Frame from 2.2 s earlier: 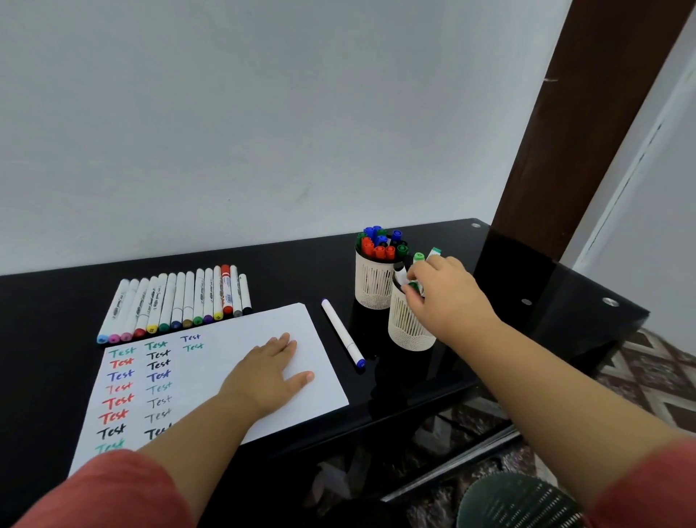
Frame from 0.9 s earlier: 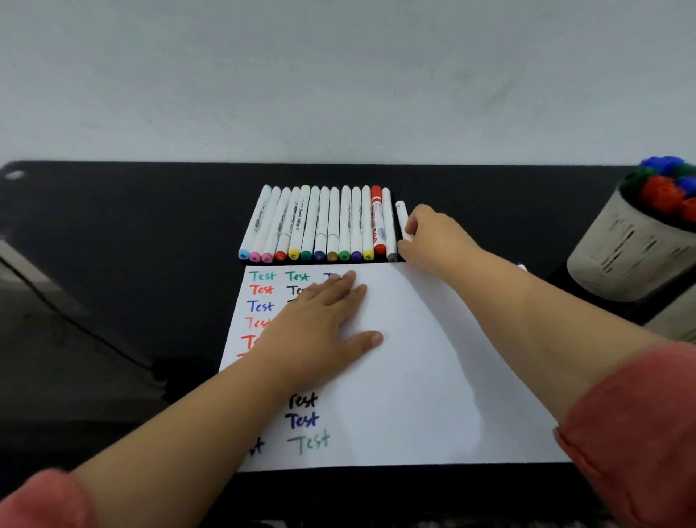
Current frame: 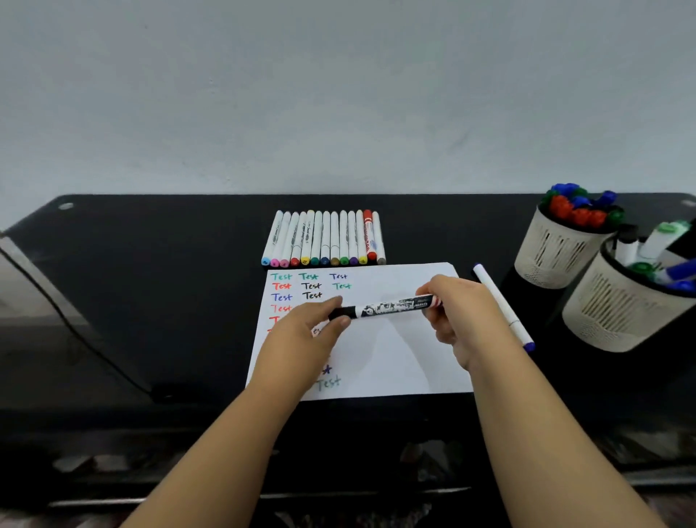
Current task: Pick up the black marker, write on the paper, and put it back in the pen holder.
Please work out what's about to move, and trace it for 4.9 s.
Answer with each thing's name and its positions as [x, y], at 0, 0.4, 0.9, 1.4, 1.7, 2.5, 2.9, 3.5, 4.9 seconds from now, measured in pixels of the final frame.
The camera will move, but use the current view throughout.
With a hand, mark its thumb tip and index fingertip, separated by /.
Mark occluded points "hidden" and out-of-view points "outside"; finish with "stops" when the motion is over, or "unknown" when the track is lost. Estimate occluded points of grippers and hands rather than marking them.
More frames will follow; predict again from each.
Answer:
black whiteboard marker: [386, 307] [363, 319] [388, 306] [382, 303] [374, 304] [408, 290] [395, 248] [378, 266] [390, 263]
black marker cap: [343, 314] [321, 336] [338, 333] [337, 339] [333, 338] [307, 311] [305, 291] stops
left hand: [347, 312]/[342, 286] [327, 332]/[330, 319] [338, 330]/[344, 323] [335, 329]/[340, 352] [330, 331]/[333, 362] [303, 306]/[312, 323] [301, 286]/[311, 289] [302, 285]/[305, 282] [306, 288]/[310, 283]
right hand: [430, 295]/[418, 298] [402, 281]/[385, 298] [356, 296]/[354, 318] [353, 298]/[351, 318] [347, 297]/[346, 317] [386, 275]/[378, 290] [362, 241]/[366, 256] [348, 262]/[355, 276] [367, 266]/[374, 277]

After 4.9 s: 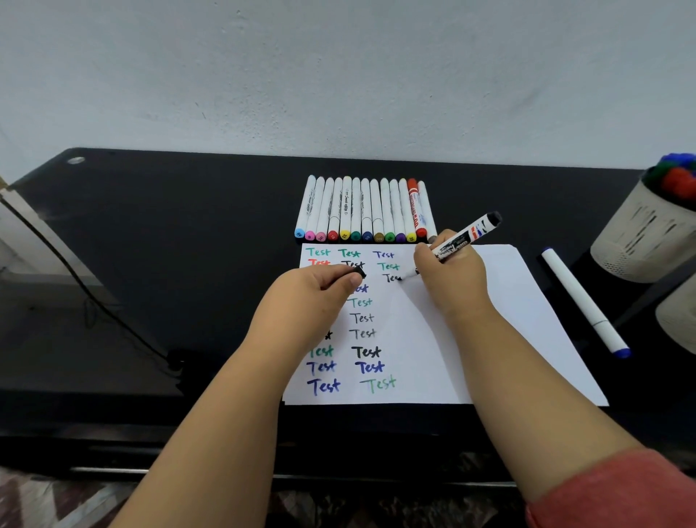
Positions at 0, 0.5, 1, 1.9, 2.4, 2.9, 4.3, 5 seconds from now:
black whiteboard marker: [455, 243] [456, 243] [468, 239] [434, 233] [421, 243] [415, 240] outside outside
left hand: [356, 268]/[358, 262] [356, 268]/[358, 263] [362, 272]/[364, 264] [374, 263]/[371, 248] [372, 270]/[372, 256] [363, 261]/[367, 247] [540, 313]/[499, 262] [526, 324]/[493, 274]
right hand: [423, 245]/[433, 258] [426, 238]/[433, 254] [431, 232]/[437, 249] [393, 238]/[385, 246] [393, 229]/[392, 251] [398, 216]/[387, 246] outside outside

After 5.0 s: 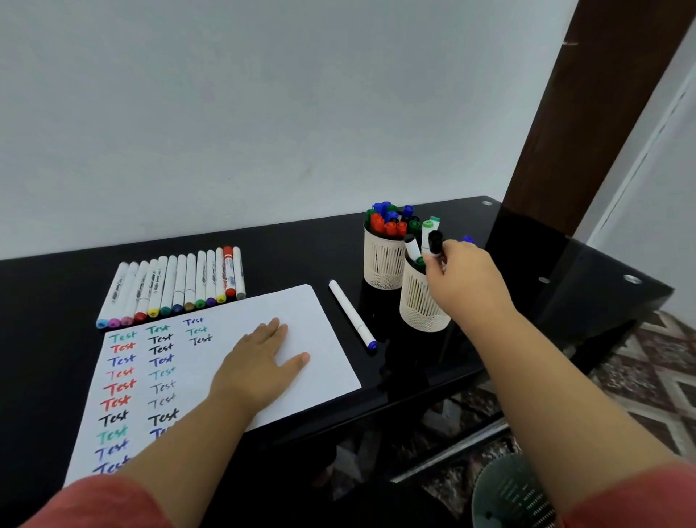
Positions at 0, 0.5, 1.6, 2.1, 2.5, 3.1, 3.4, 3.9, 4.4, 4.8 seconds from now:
black whiteboard marker: [436, 247] [448, 236] [427, 241] [426, 250] stops
white marker with gray ends: [238, 272] [238, 272] [238, 272] [238, 272] [238, 272] [240, 266] [252, 257] [246, 322] [235, 340] [237, 335]
white marker cap: [240, 291] [240, 291] [240, 291] [240, 291] [240, 291] [222, 306] [211, 315] [188, 333] [184, 375] [184, 376]
left hand: [304, 345]/[283, 313] [305, 346]/[284, 313] [305, 346]/[284, 314] [296, 342]/[273, 314] [247, 344]/[233, 309] [231, 344]/[219, 307] [230, 345]/[217, 308] [195, 350]/[175, 314] [177, 374]/[179, 382] [188, 372]/[187, 385]
right hand: [429, 249]/[439, 264] [441, 229]/[448, 234] [432, 246]/[431, 237] [362, 256]/[366, 257] [282, 274]/[286, 276] [238, 289]/[248, 283] [249, 272]/[253, 271] [282, 308]/[263, 315] [227, 314]/[225, 337] [198, 336]/[198, 359]

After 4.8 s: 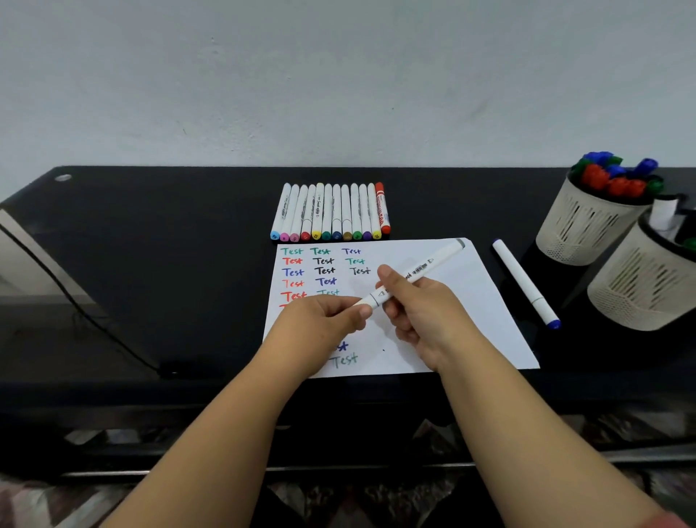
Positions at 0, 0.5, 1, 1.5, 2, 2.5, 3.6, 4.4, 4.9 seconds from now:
white marker with gray ends: [411, 275] [450, 258] [433, 234] [408, 244] [410, 245] [410, 245] [419, 241] [430, 226] [404, 240]
white marker cap: [367, 303] [336, 301] [321, 270] [322, 274] [322, 275] [324, 275] [324, 277] [331, 272] [334, 269]
left hand: [371, 301]/[372, 312] [340, 296]/[342, 313] [320, 264]/[323, 263] [321, 268]/[319, 259] [322, 270]/[321, 262] [324, 272]/[322, 262] [325, 274]/[323, 265] [335, 270]/[337, 263] [341, 267]/[342, 252]
right hand: [378, 267]/[374, 290] [426, 246]/[422, 262] [388, 234]/[390, 244] [367, 244]/[376, 257] [370, 245]/[380, 260] [372, 248]/[380, 261] [384, 245]/[392, 257] [390, 231]/[393, 237] [358, 251]/[355, 251]

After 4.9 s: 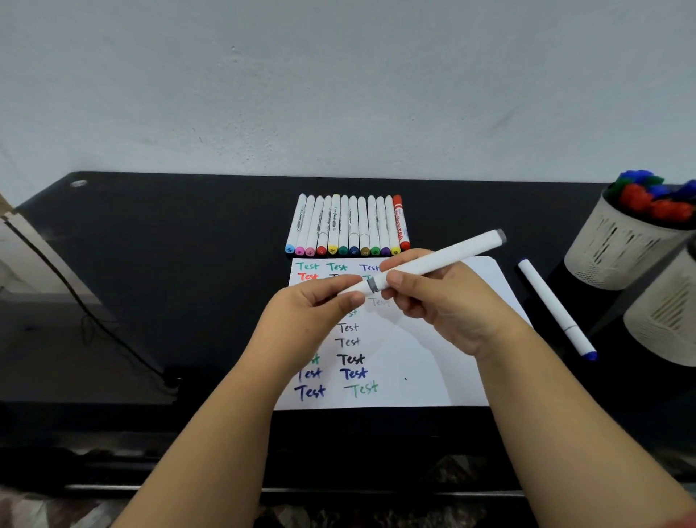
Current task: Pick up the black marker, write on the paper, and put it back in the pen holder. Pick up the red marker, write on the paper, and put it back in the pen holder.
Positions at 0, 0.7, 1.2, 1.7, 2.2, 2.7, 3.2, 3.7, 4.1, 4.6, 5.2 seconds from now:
white marker with gray ends: [432, 262] [412, 269] [401, 275] [475, 280] outside outside outside outside outside outside outside
white marker cap: [356, 291] [357, 296] [362, 294] [528, 282] outside hidden hidden hidden hidden hidden hidden
left hand: [364, 289]/[364, 272] [357, 289]/[362, 287] [359, 286]/[364, 293] [432, 280]/[429, 281] [512, 321]/[482, 285] [506, 333]/[477, 286] [508, 332]/[480, 286] [507, 334]/[477, 288] [497, 333]/[462, 292] [408, 312]/[387, 273] [388, 299]/[373, 260]
right hand: [382, 272]/[379, 272] [383, 270]/[389, 276] [424, 252]/[433, 232] [486, 286]/[477, 273] outside outside outside outside outside [490, 248]/[493, 243] [414, 240]/[398, 234]

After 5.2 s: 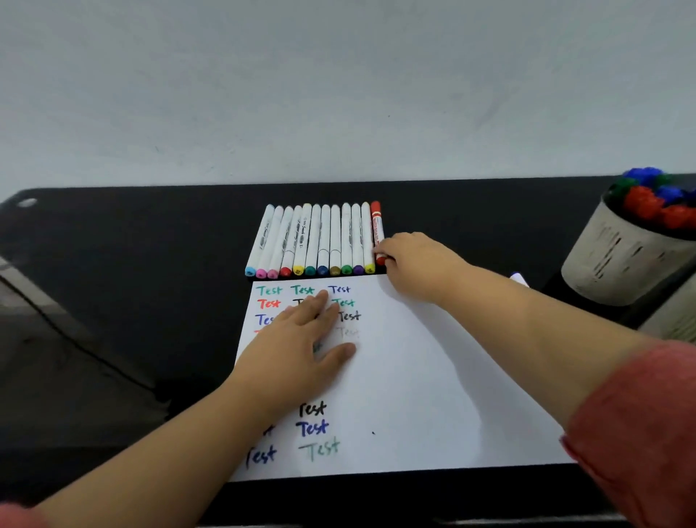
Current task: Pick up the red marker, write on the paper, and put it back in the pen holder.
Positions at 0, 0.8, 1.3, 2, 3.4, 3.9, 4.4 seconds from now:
red whiteboard marker: [378, 232] [412, 250] [394, 330] [397, 326] [429, 305] [426, 299] [405, 308]
red marker cap: [381, 260] [355, 309] [329, 357] [328, 368] [279, 342] [299, 340] [304, 338]
left hand: [356, 332]/[341, 284] [353, 336]/[331, 283] [338, 359]/[334, 324] [333, 371]/[338, 346] [278, 336]/[288, 338] [296, 338]/[306, 330] [304, 337]/[304, 318]
right hand: [389, 256]/[373, 248] [436, 250]/[429, 252] [448, 316]/[430, 322] [361, 317]/[356, 343] [392, 288]/[380, 316] [386, 287]/[381, 311] [363, 301]/[365, 333]

